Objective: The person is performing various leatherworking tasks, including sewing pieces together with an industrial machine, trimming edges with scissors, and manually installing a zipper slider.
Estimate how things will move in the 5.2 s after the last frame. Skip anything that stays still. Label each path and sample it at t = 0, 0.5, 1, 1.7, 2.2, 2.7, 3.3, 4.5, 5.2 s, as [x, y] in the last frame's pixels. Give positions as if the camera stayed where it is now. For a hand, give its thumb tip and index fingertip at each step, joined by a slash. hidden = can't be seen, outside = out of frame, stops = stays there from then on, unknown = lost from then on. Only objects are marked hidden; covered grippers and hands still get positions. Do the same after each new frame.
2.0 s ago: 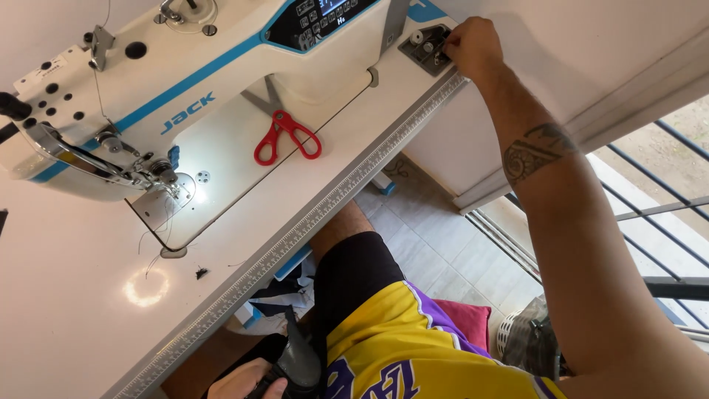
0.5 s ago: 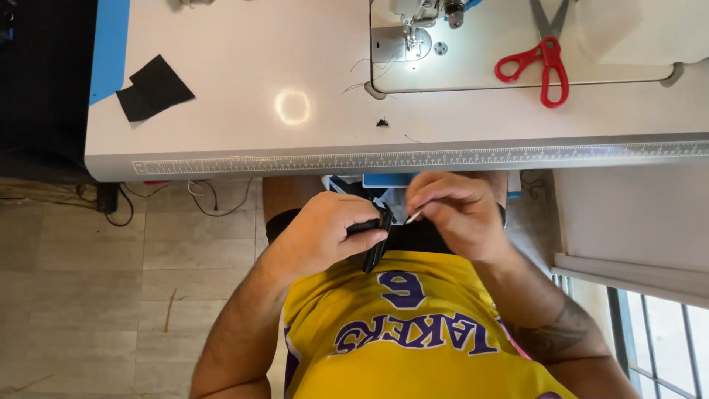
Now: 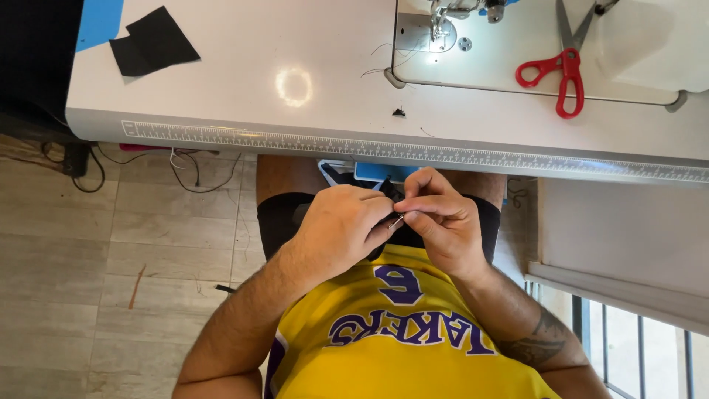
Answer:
black leather zipper pouch: [380, 235] [392, 223] [390, 225] [386, 224] [385, 227] [386, 226] [382, 247] [373, 257] [367, 258]
metal zipper slider: [398, 219] [389, 219] [389, 216] [389, 214] hidden hidden [389, 226] [386, 230] [384, 237]
left hand: [396, 222]/[394, 215] [393, 223]/[387, 218] [391, 215]/[387, 216] [394, 215]/[385, 216] [390, 219]/[382, 220] [392, 220]/[386, 219] [391, 229]/[378, 236] [391, 240]/[366, 248] [382, 235]/[388, 239]
right hand: [405, 213]/[395, 206] [395, 206]/[394, 205] [390, 212]/[395, 202] [391, 208]/[389, 205] [391, 210]/[386, 207] [392, 212]/[389, 210] [405, 221]/[403, 219] [389, 227]/[380, 223] [386, 234]/[382, 233]

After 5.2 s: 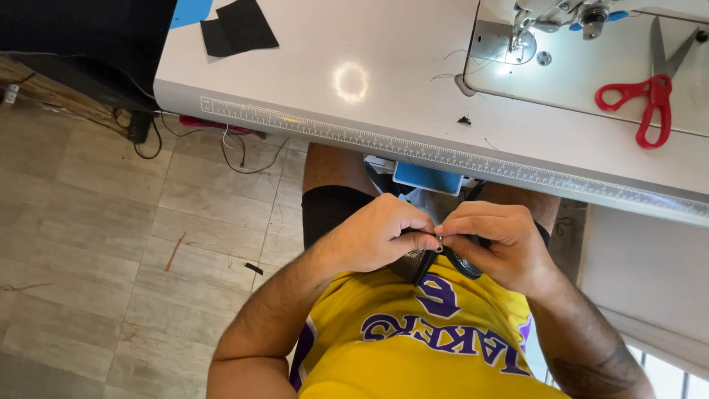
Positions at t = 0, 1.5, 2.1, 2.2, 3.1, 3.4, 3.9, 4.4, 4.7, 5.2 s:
black leather zipper pouch: [419, 260] [424, 250] [426, 250] [426, 252] [439, 224] [441, 223] [438, 219] [463, 235] [459, 217] [472, 211]
metal zipper slider: [439, 243] [428, 240] [438, 262] [441, 265] [452, 274] [455, 276] [458, 272] [462, 268] [452, 251] [447, 231]
left hand: [437, 240]/[442, 245] [430, 227]/[428, 232] [427, 252]/[456, 219] [432, 255]/[465, 222] [466, 291]/[474, 266] [457, 285]/[463, 258] [451, 274]/[463, 237] [438, 278]/[458, 238] [444, 258]/[462, 210] [432, 237]/[453, 200]
right hand: [442, 240]/[439, 238] [432, 231]/[432, 234] [443, 266]/[421, 251] [446, 270]/[427, 256] [460, 283]/[454, 275] [459, 281]/[455, 269] [451, 271]/[448, 260] [445, 282]/[447, 271] [457, 254]/[454, 241] [452, 237]/[452, 231]

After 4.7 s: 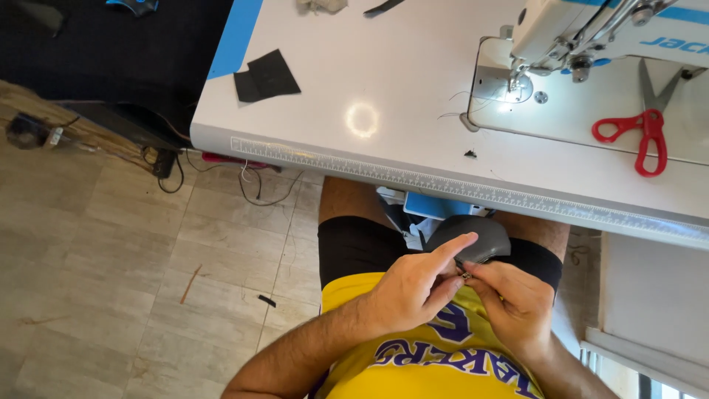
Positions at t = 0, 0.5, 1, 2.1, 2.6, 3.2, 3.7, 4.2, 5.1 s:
black leather zipper pouch: [471, 243] [482, 236] [475, 243] [458, 235] [446, 251] [446, 252] [447, 258] [412, 272] [441, 237]
metal zipper slider: [465, 275] [460, 255] [460, 262] [454, 256] [458, 255] [459, 258] [457, 274] [469, 259] [464, 248]
left hand: [459, 282]/[473, 235] [446, 261]/[464, 226] [468, 272]/[468, 224] [465, 258]/[449, 255] [453, 253]/[447, 262] [456, 260]/[441, 278] [459, 266]/[481, 228] [453, 259]/[463, 254] [454, 255]/[456, 248]
right hand: [470, 278]/[467, 266] [465, 261]/[464, 256] [460, 270]/[470, 238] [449, 264]/[455, 245] [457, 263]/[472, 238] [467, 261]/[472, 243] [464, 284]/[468, 270] [472, 255]/[477, 245] [453, 251]/[470, 239]

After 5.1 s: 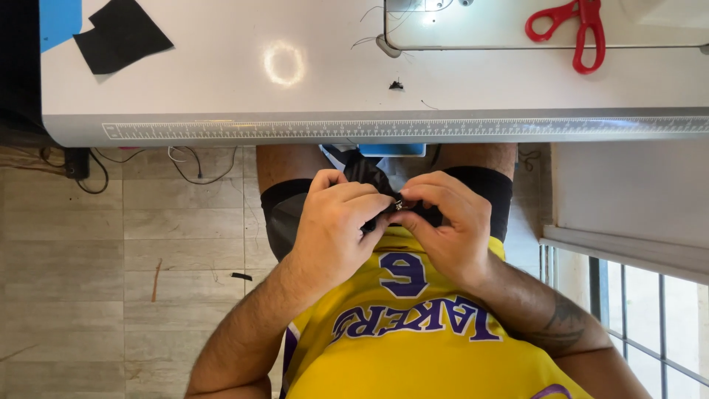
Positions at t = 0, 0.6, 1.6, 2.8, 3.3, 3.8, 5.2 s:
black leather zipper pouch: [371, 197] [376, 208] [384, 224] [376, 235] [378, 226] [372, 219] [368, 203]
metal zipper slider: [399, 204] [394, 205] [395, 210] [390, 218] [422, 181] [393, 221] [395, 235]
left hand: [391, 213]/[391, 206] [392, 209]/[388, 206] [392, 218]/[394, 222] [398, 227]/[395, 223] [394, 232]/[389, 237] [391, 232]/[387, 229] [394, 233]/[390, 230]
right hand: [386, 211]/[402, 193] [405, 196]/[401, 205] [399, 206]/[400, 208] [388, 212]/[392, 211] [425, 180]/[435, 181] [389, 227]/[397, 222] [392, 224]/[387, 211]

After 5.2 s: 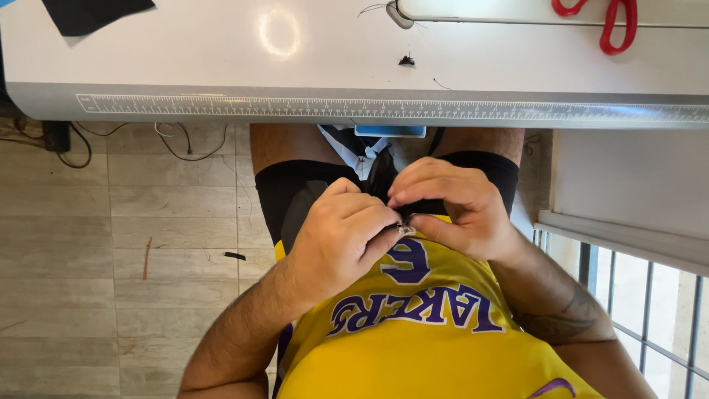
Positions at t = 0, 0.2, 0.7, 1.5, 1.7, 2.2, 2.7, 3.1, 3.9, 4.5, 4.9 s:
black leather zipper pouch: [377, 194] [378, 212] [374, 220] [375, 222] [376, 222] [375, 220] [371, 217] [365, 214] [362, 223] [363, 221] [358, 238]
metal zipper slider: [404, 229] [399, 236] [391, 227] [394, 225] [394, 226] [389, 228] [390, 212] [388, 208] [386, 202] [387, 208] [388, 214]
left hand: [403, 227]/[399, 224] [404, 230]/[401, 228] [399, 225]/[395, 217] [402, 229]/[396, 216] [401, 229]/[394, 218] [393, 227]/[390, 219] [379, 226]/[389, 208] [377, 201]/[386, 200] [386, 198]/[387, 201] [381, 209]/[384, 209] [383, 212]/[385, 210]
right hand: [403, 218]/[397, 204] [403, 230]/[405, 221] [405, 219]/[402, 205] [399, 212]/[394, 212] [398, 215]/[391, 209] [396, 212]/[390, 215] [391, 204]/[390, 205] [392, 206]/[389, 192] [393, 208]/[393, 183] [393, 211]/[386, 200] [397, 218]/[390, 203]

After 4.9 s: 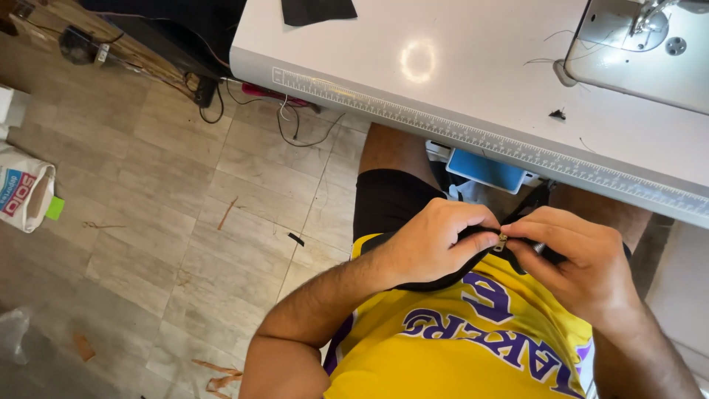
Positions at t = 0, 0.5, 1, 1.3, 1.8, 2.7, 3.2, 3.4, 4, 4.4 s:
black leather zipper pouch: [463, 253] [463, 244] [465, 249] [467, 250] [468, 253] [473, 254] [474, 247] [472, 249] [475, 253] [481, 254]
left hand: [498, 237]/[497, 236] [493, 227]/[503, 230] [495, 231]/[503, 233] [494, 236]/[501, 237] [495, 238]/[502, 239] [502, 230]/[506, 231] [498, 222]/[501, 228] [497, 220]/[500, 227] [500, 223]/[501, 228] [502, 224]/[504, 230]
right hand: [508, 248]/[507, 231] [513, 239]/[520, 204] [512, 240]/[513, 210] [511, 239]/[506, 236] [512, 236]/[506, 237] [516, 231]/[510, 225] [485, 243]/[501, 233] [487, 240]/[500, 229] [521, 238]/[502, 240] [525, 234]/[512, 232]

